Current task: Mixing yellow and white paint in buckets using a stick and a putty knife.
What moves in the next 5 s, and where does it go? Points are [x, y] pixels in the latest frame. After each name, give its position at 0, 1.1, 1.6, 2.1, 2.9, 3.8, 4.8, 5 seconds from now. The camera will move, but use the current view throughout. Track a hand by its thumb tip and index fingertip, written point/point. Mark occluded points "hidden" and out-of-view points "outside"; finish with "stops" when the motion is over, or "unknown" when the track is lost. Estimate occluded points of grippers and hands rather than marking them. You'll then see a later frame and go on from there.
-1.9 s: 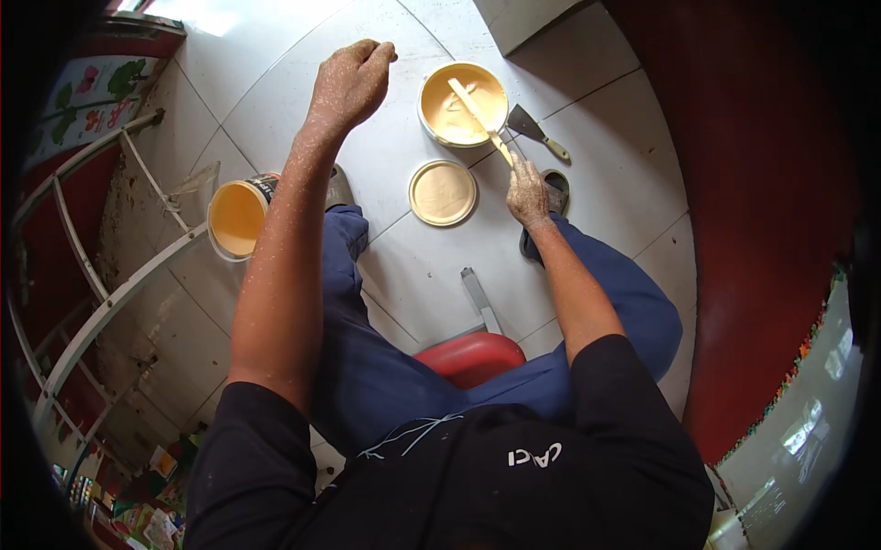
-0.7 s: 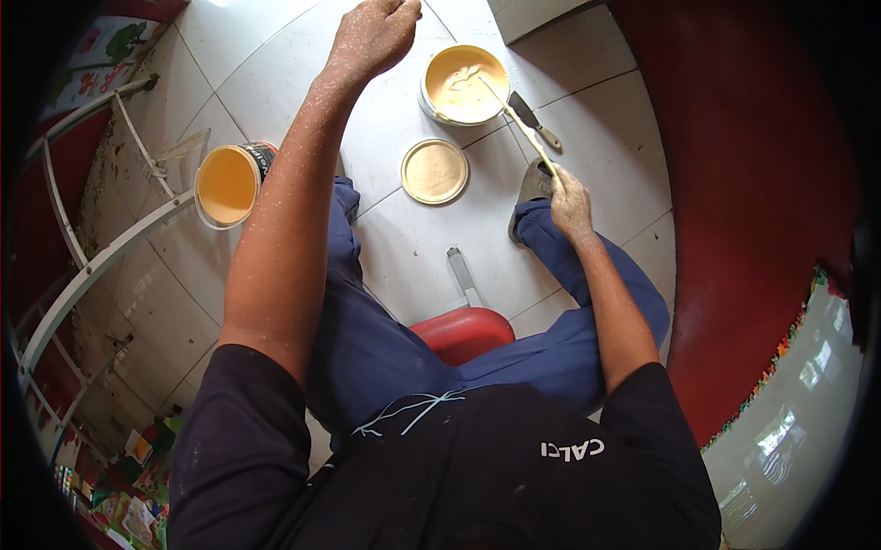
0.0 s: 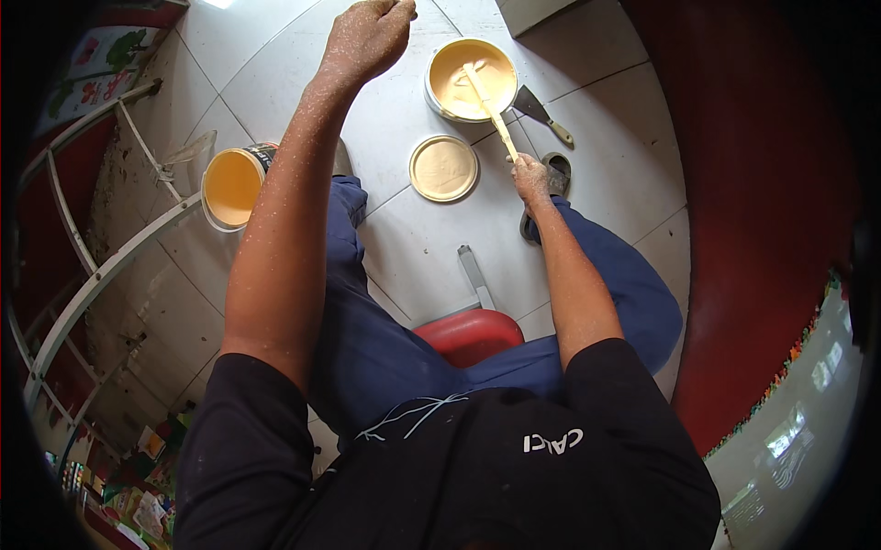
paint-coated wooden stirring stick: [494, 115] [505, 116] [521, 147] [538, 136] [518, 101] [464, 81] [499, 87] [475, 78]
left hand: [400, 4]/[387, 11] outside/[395, 11] outside/[393, 6] [408, 2]/[398, 8] [410, 7]/[404, 15] outside/[380, 2] outside/[374, 11] outside/[386, 0]
right hand: [515, 159]/[505, 160] [538, 168]/[537, 147] [558, 198]/[556, 176] [577, 182]/[574, 163] [566, 124]/[567, 117] [487, 83]/[492, 84] [491, 86]/[494, 83] [488, 81]/[491, 77]

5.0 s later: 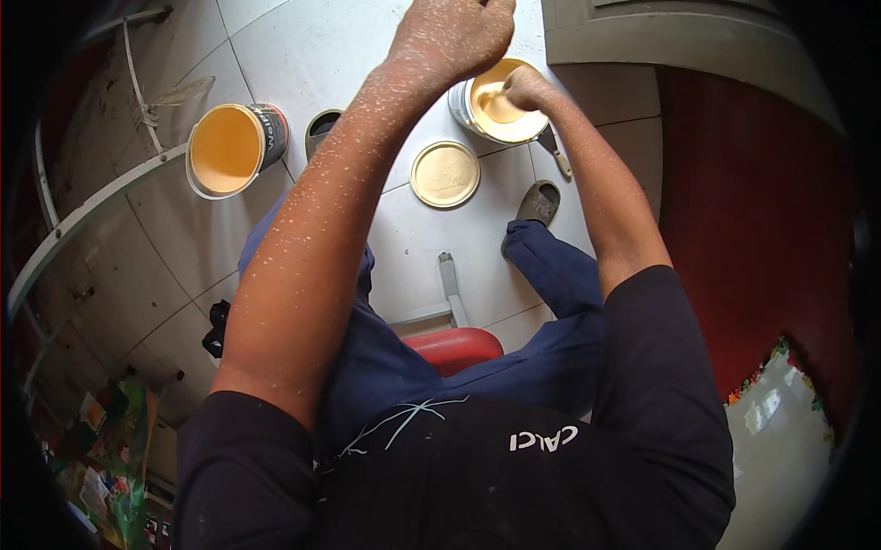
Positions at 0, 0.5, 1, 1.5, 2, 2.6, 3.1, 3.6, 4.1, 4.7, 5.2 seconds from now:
paint-coated wooden stirring stick: [501, 95] [529, 101] [498, 95] [505, 87] [502, 87] [501, 92] [532, 89] [514, 123] [488, 98] [531, 123] [486, 103]
left hand: outside/[485, 5] [508, 2]/[488, 10] outside outside/[480, 5] outside/[472, 4] outside outside/[479, 6] outside outside outside outside
right hand: [513, 102]/[516, 98] [531, 112]/[535, 108] [522, 109]/[523, 106] [518, 100]/[524, 98] [510, 104]/[514, 98] [509, 98]/[515, 95] [527, 97]/[532, 93] [519, 124]/[520, 119] [508, 107]/[511, 106] [523, 119]/[527, 115] [509, 105]/[514, 102]

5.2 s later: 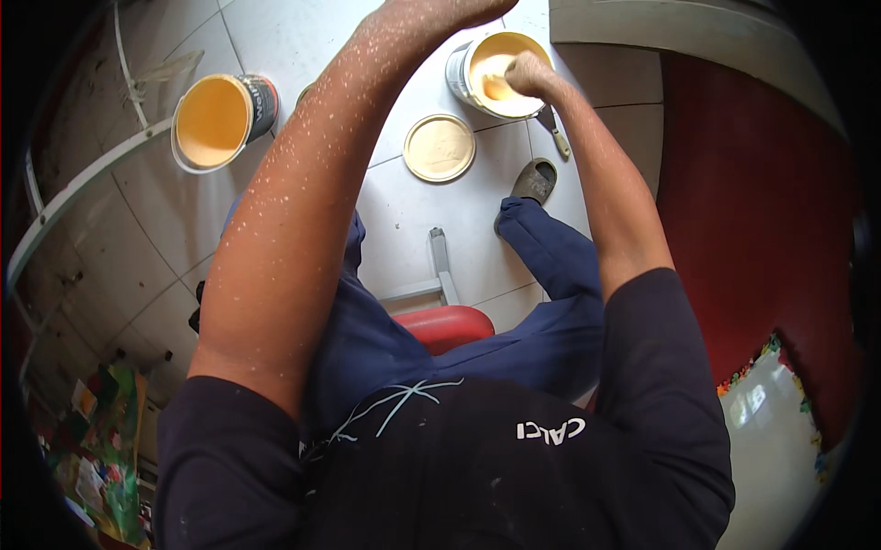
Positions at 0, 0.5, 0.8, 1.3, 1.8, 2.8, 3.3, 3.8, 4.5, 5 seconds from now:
paint-coated wooden stirring stick: [501, 78] [543, 60] [526, 67] [551, 80] [516, 106] [554, 81] [549, 115] [493, 89] [511, 81] [523, 75]
right hand: [524, 83]/[529, 81] [548, 73]/[552, 71] [526, 77]/[529, 76] [542, 89]/[553, 82] [528, 101]/[530, 101] [549, 82]/[561, 85] [536, 112]/[540, 109] [506, 98]/[513, 97] [507, 98]/[507, 97] [523, 93]/[529, 91]

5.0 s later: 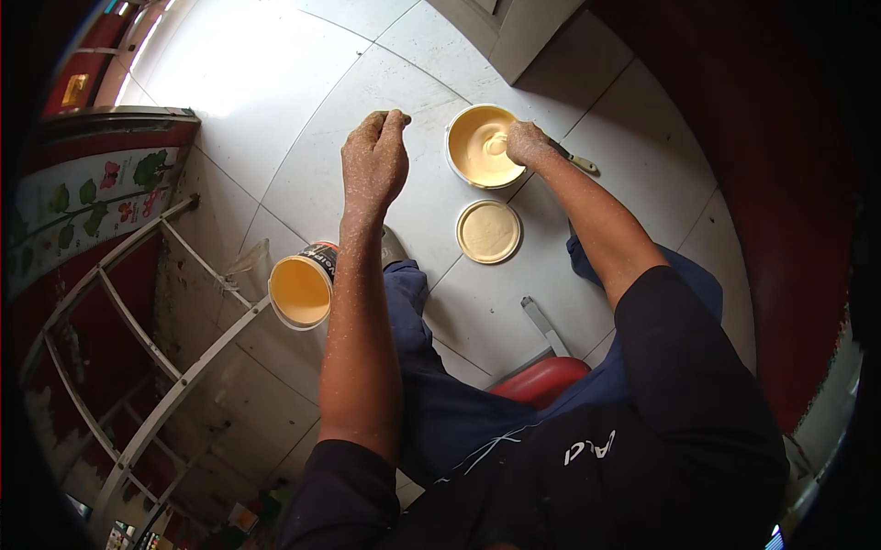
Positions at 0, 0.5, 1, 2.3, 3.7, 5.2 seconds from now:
paint-coated wooden stirring stick: [502, 137] [503, 144] [499, 145] [523, 163] [536, 173] [519, 158]
right hand: [512, 152]/[517, 146] [503, 154]/[505, 149] [508, 161]/[510, 156] [539, 164]/[538, 162] [575, 209]/[562, 188] [546, 189]/[542, 188]

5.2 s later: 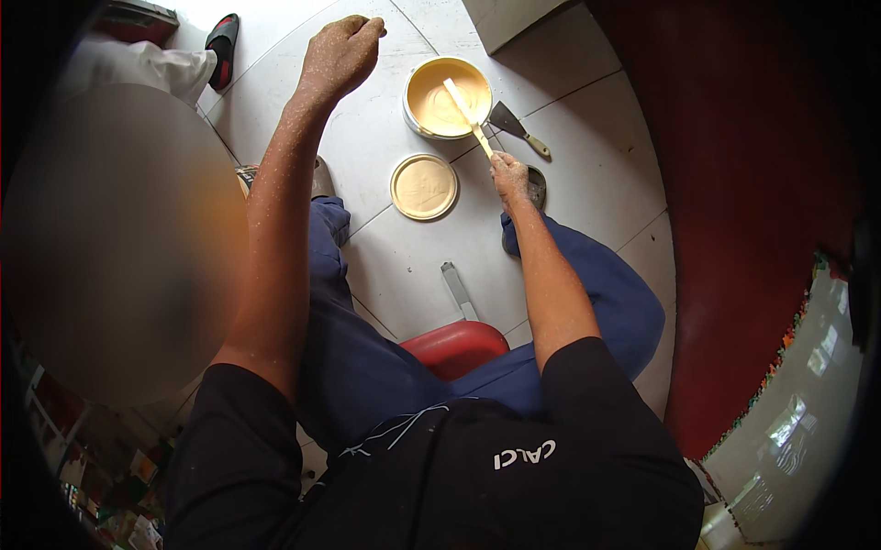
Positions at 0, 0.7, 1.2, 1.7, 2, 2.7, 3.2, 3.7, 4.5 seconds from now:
paint-coated wooden stirring stick: [471, 120] [496, 150] [517, 164] [495, 131] [487, 140] [515, 159] [496, 135] [488, 133] [487, 136]
left hand: [378, 23]/[372, 28] [364, 13]/[364, 24] [363, 10]/[362, 20] [371, 14]/[363, 20] [375, 12]/[365, 17] [370, 8]/[360, 13] [379, 8]/[368, 12] stops
right hand: [491, 155]/[487, 154] [528, 192]/[526, 189] [550, 199]/[548, 197] [521, 172]/[518, 155] [516, 186]/[511, 162] [547, 201]/[543, 182] [523, 172]/[523, 156] [521, 179]/[515, 158] [525, 182]/[520, 162]

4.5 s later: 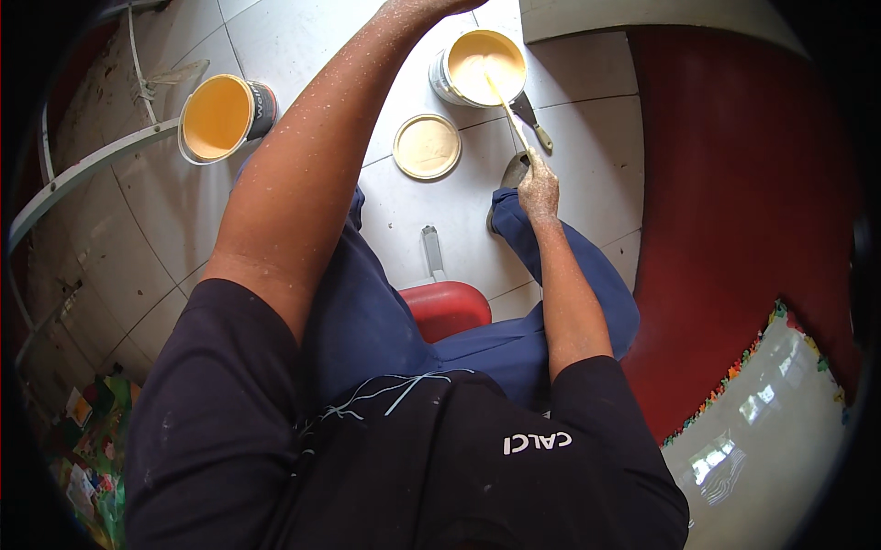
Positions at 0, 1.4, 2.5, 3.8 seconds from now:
paint-coated wooden stirring stick: [509, 115] [511, 116] [522, 132] [534, 135]
right hand: [533, 168]/[533, 148] [522, 168]/[522, 149] [547, 191]/[542, 164] [551, 193]/[551, 171]

